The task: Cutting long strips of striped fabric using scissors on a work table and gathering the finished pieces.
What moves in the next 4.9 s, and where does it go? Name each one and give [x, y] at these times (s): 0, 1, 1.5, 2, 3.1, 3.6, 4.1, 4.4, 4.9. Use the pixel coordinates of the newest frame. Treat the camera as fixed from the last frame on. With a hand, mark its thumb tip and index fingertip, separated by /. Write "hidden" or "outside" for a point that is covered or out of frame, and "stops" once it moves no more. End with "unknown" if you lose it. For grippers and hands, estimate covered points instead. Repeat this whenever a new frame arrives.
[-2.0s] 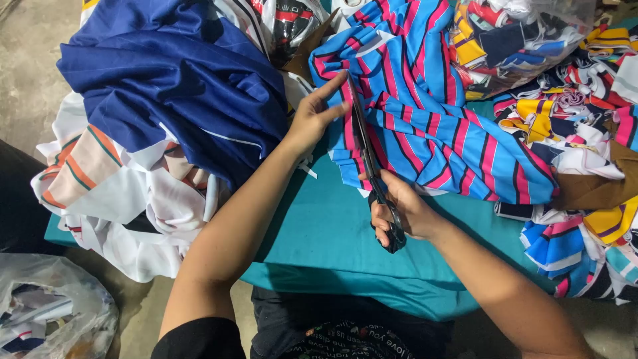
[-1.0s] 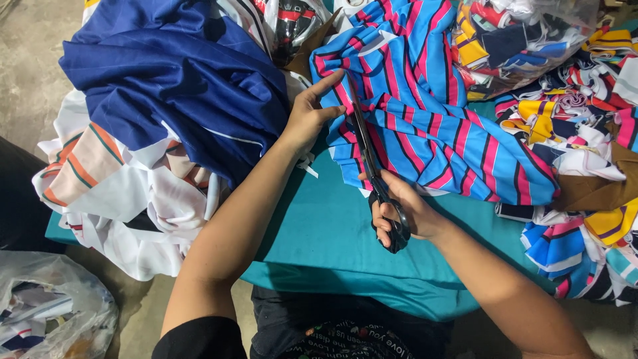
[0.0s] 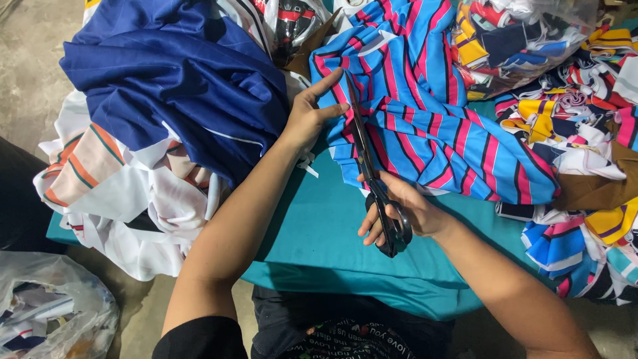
left hand: [348, 105]/[338, 68] [350, 111]/[342, 69] [348, 110]/[341, 68] [348, 115]/[342, 67] [347, 109]/[344, 71] [350, 113]/[341, 66] stops
right hand: [385, 210]/[356, 174] [411, 215]/[351, 182] [399, 217]/[357, 179] [403, 215]/[360, 184] [392, 214]/[357, 178] [397, 209]/[359, 174] [398, 205]/[358, 174] [400, 203]/[358, 174] [395, 209]/[358, 181]

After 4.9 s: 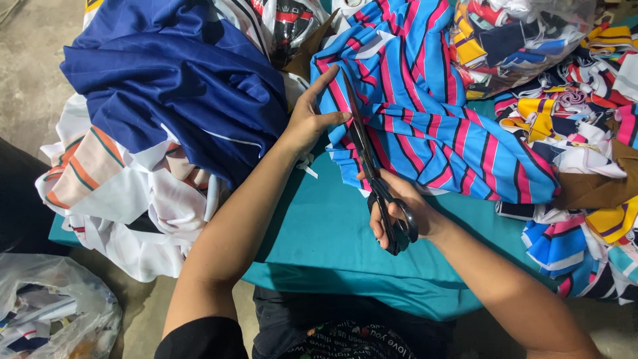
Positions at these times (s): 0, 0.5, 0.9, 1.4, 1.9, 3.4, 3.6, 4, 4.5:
right hand: [393, 208]/[356, 181] [395, 201]/[355, 171] [393, 194]/[360, 165] [392, 195]/[361, 164] [391, 196]/[359, 167] [387, 203]/[357, 167] [389, 202]/[357, 167] [384, 205]/[358, 168] [384, 205]/[357, 167]

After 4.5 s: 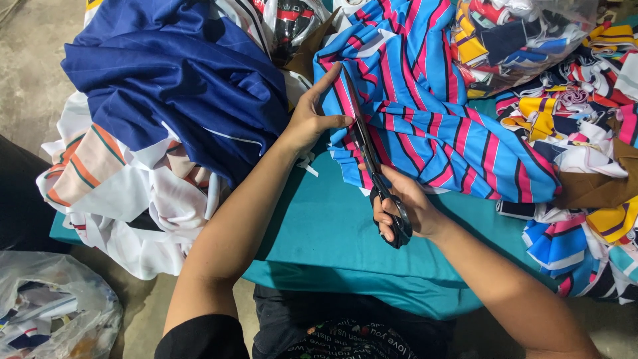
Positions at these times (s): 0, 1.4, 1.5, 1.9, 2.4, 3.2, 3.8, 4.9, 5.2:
left hand: [348, 121]/[339, 65] [350, 121]/[341, 65] [348, 116]/[341, 65] [349, 107]/[340, 65] [350, 110]/[339, 66] stops

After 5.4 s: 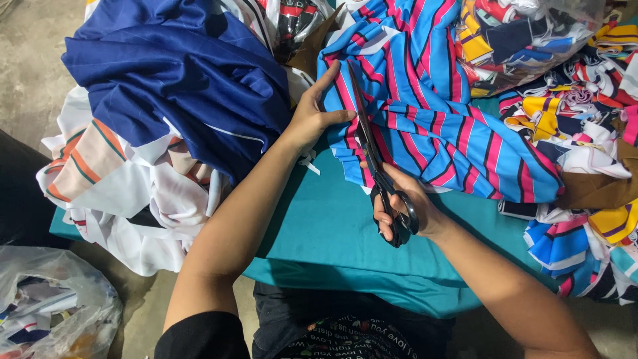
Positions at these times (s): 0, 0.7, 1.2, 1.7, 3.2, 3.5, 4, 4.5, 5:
left hand: [353, 114]/[338, 61] [353, 117]/[339, 61] [353, 114]/[338, 60] [355, 117]/[340, 63] [353, 111]/[339, 56] [343, 94]/[339, 66] [346, 98]/[336, 62] [350, 103]/[342, 64] [354, 110]/[342, 63]
right hand: [396, 198]/[360, 164] [392, 201]/[359, 164] [393, 203]/[359, 165] [386, 204]/[360, 163] [376, 205]/[360, 162] [373, 207]/[358, 164] [373, 208]/[359, 164] [376, 207]/[360, 164] [382, 205]/[362, 161]

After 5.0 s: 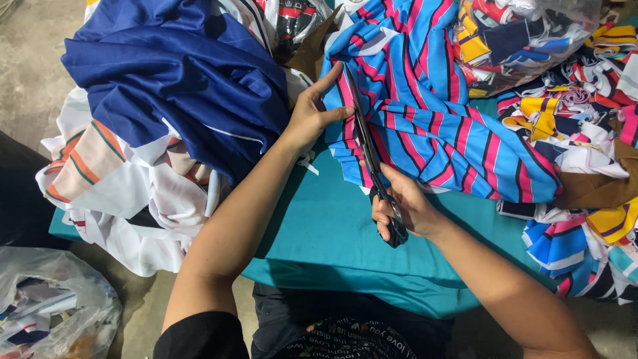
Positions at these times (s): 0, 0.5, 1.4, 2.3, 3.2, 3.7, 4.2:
left hand: [352, 110]/[341, 64] [346, 102]/[336, 62] [342, 97]/[340, 67] [348, 107]/[338, 61] [353, 111]/[337, 59] [354, 114]/[338, 59] [354, 117]/[340, 61]

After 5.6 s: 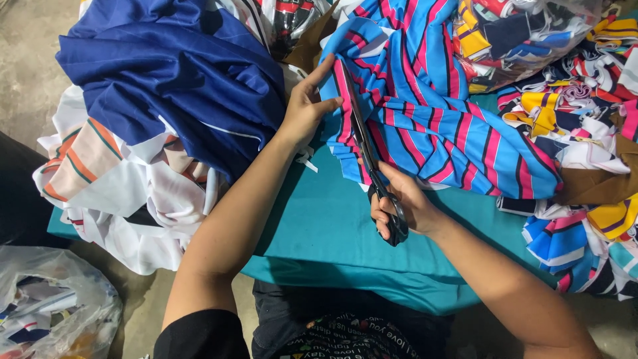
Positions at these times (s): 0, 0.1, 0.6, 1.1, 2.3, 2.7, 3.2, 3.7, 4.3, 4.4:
left hand: [342, 99]/[333, 56] [344, 102]/[335, 58] [344, 106]/[333, 52] [346, 108]/[337, 53] [351, 117]/[342, 55] [350, 118]/[344, 56] [339, 92]/[335, 58] [346, 103]/[337, 56] [350, 105]/[337, 56] [351, 106]/[336, 56]

